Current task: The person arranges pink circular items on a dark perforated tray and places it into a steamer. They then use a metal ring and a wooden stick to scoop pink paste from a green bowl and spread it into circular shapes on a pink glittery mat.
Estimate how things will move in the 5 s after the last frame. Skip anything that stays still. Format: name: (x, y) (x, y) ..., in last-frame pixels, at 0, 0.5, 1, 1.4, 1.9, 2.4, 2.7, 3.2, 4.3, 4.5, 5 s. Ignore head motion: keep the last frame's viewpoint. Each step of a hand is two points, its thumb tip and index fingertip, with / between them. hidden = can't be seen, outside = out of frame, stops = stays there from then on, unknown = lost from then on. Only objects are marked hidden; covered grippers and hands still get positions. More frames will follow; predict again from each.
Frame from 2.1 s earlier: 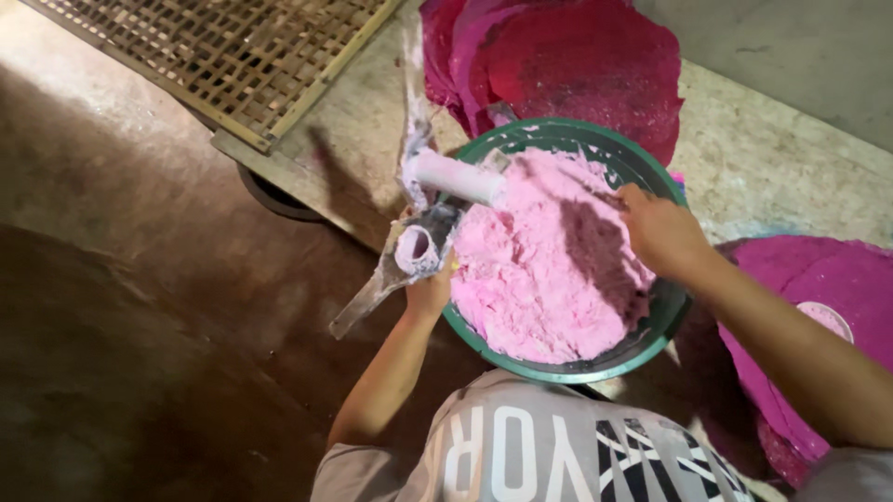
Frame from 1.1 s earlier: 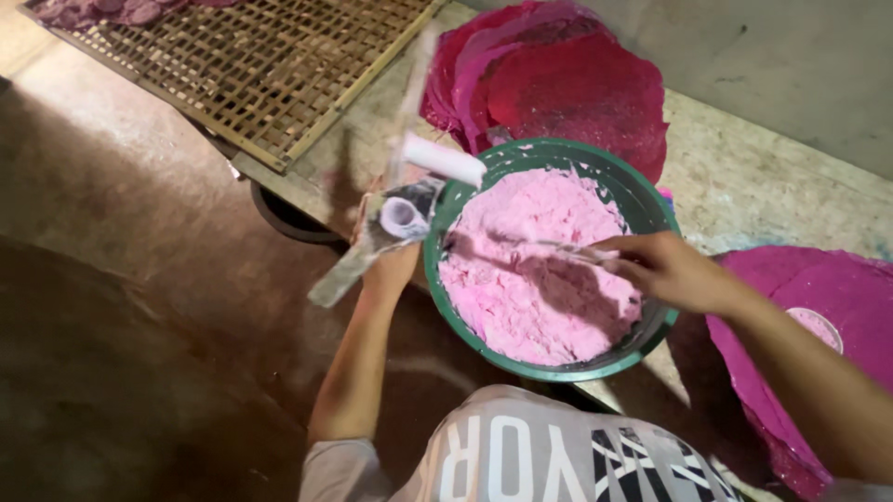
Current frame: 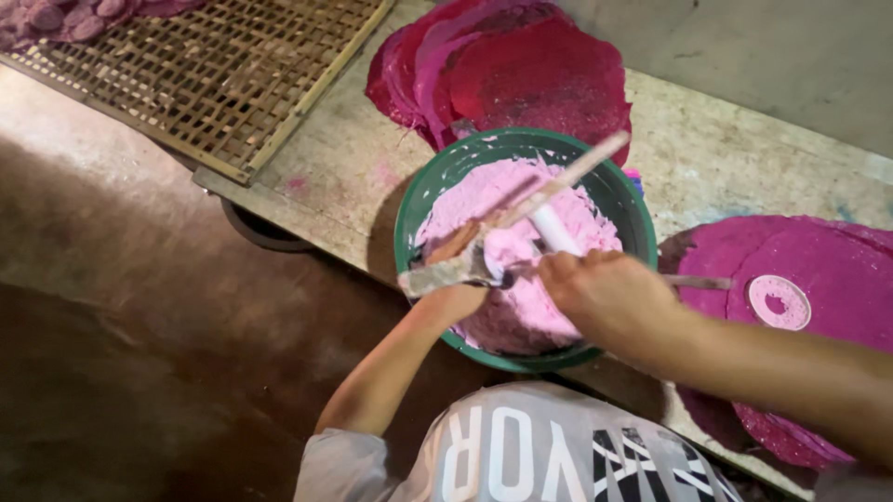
wooden dough press with brass tube and plunger: (500, 244) (509, 248) (498, 247) (485, 244) (449, 208) (455, 200) (450, 189) (402, 159) (703, 374) (777, 363) (758, 336)
wooden stick: (642, 279) (639, 262) (649, 252) (649, 257) (560, 220) (553, 239) (517, 268) (552, 264) (645, 229) stops
left hand: (494, 261)/(495, 217) (516, 273)/(519, 241) (510, 269)/(513, 243) (496, 260)/(492, 222) (469, 224)/(448, 192) (472, 217)/(452, 170) (465, 213)/(443, 172) (434, 201)/(432, 197) (700, 417)/(720, 386) (730, 373)/(780, 326) (690, 222)/(724, 231)
right hand: (573, 278)/(564, 264) (569, 274)/(561, 258) (588, 281)/(579, 262) (604, 277)/(584, 248) (600, 256)/(574, 212) (571, 271)/(558, 240) (546, 297)/(529, 264) (568, 296)/(551, 257) (753, 427)/(808, 346) (873, 426)/(767, 404) (823, 380)/(778, 424)

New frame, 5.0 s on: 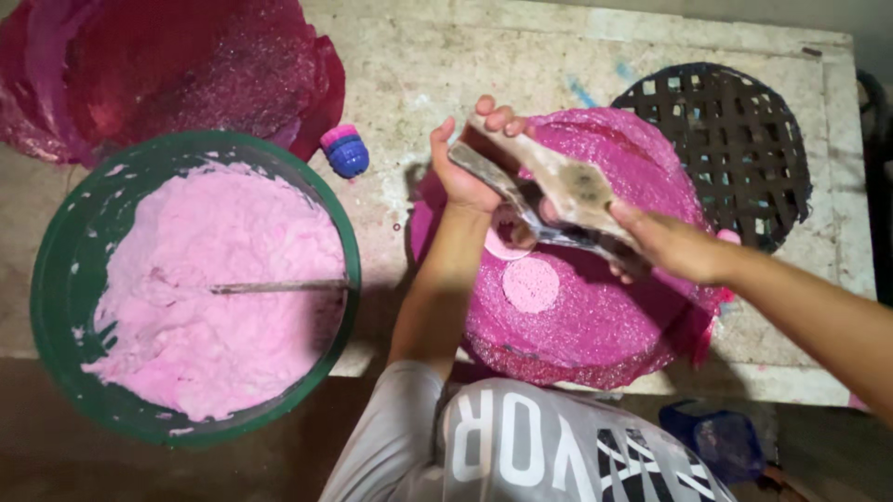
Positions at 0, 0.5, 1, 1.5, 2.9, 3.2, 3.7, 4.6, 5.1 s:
wooden dough press with brass tube and plunger: (558, 198) (539, 192) (678, 212) (810, 254) (725, 231) (576, 253) (528, 199) (526, 198) (538, 178)
metal ring mold: (508, 234) (508, 234) (513, 214) (547, 133) (515, 222) stops
pink glittery mat: (565, 244) (565, 244) (565, 244) (565, 244) (579, 202) (582, 209) stops
left hand: (446, 118)/(479, 112) (437, 115)/(466, 111) (505, 226)/(516, 152) (532, 153)/(516, 86) (521, 256)/(527, 227) (453, 128)/(523, 115) (406, 126)/(429, 134) (416, 121)/(438, 136) (428, 106)/(449, 121)
right hand: (622, 206)/(610, 256) (590, 206)/(595, 255) (743, 275)/(639, 251) (841, 336)/(733, 264) (758, 301)/(687, 255) (645, 256)/(606, 298) (580, 208)/(604, 266) (582, 202)/(600, 256) (586, 189)/(601, 225)

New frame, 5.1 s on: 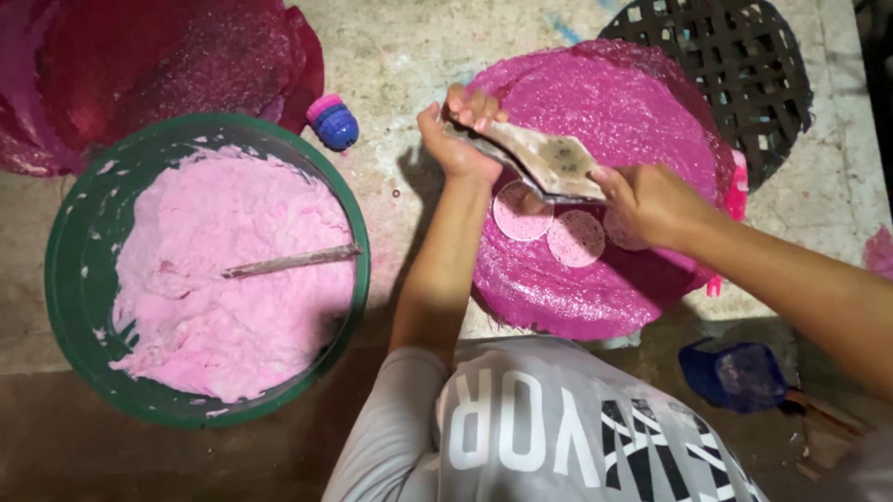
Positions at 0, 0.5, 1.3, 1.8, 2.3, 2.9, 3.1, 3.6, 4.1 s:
wooden dough press with brass tube and plunger: (544, 165) (640, 167) (556, 274) (546, 426) (266, 396) (37, 325) (58, 319) (51, 329) outside
wooden stick: (290, 261) (290, 261) (290, 261) (290, 261) (290, 261) (264, 220) (270, 218) (226, 215) (221, 242)
metal ring mold: (523, 211) (528, 220) (481, 120) stops
left hand: (430, 98)/(451, 111) (521, 247)/(515, 167) (547, 311)/(580, 248) (474, 443)/(494, 414) (252, 418)/(271, 404) (105, 324)/(109, 324) (120, 316)/(121, 318) (113, 323)/(82, 316) outside
right hand: (593, 173)/(610, 209) (697, 232)/(642, 247) (635, 329)/(641, 283) (616, 467)/(614, 395) (452, 338)/(442, 305) (276, 218)/(277, 211) (287, 208)/(286, 203) (247, 231)/(237, 210) (243, 236)/(219, 237)

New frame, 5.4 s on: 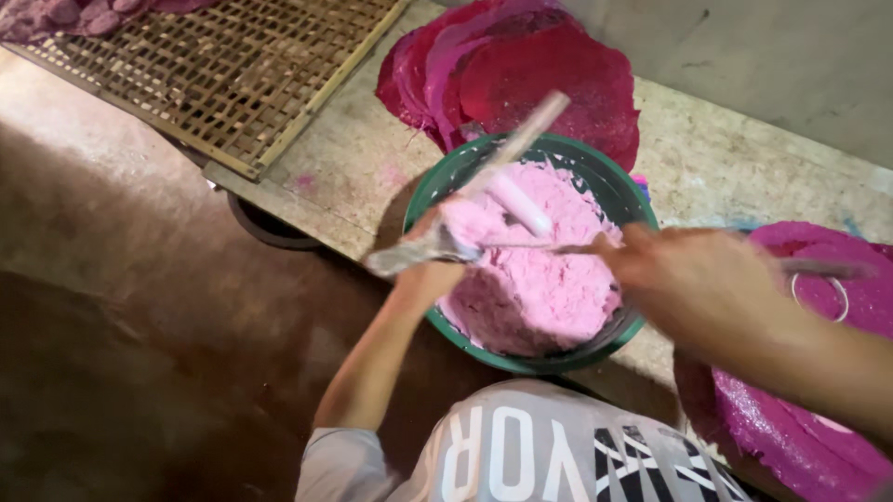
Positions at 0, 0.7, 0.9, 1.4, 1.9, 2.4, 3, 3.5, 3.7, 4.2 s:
wooden dough press with brass tube and plunger: (467, 220) (472, 227) (498, 230) (484, 219) (454, 220) (478, 230) (445, 182) (424, 166) (450, 171) (621, 330)
wooden stick: (642, 254) (655, 254) (636, 258) (653, 236) (598, 220) (627, 247) (517, 273) (521, 278) (549, 258) (535, 249)
left hand: (480, 246)/(469, 214) (487, 255)/(477, 214) (508, 256)/(498, 208) (482, 229)/(474, 178) (474, 236)/(462, 189) (480, 246)/(471, 209) (460, 193)/(433, 156) (441, 200)/(412, 170) (461, 221)/(467, 212) (601, 357)/(604, 332)
right hand: (629, 282)/(602, 244) (628, 283)/(604, 254) (572, 270)/(565, 249) (649, 260)/(626, 235) (662, 285)/(619, 231) (563, 261)/(541, 235) (559, 296)/(536, 258) (554, 299)/(532, 267) (560, 270)/(558, 229) (719, 373)/(724, 285)

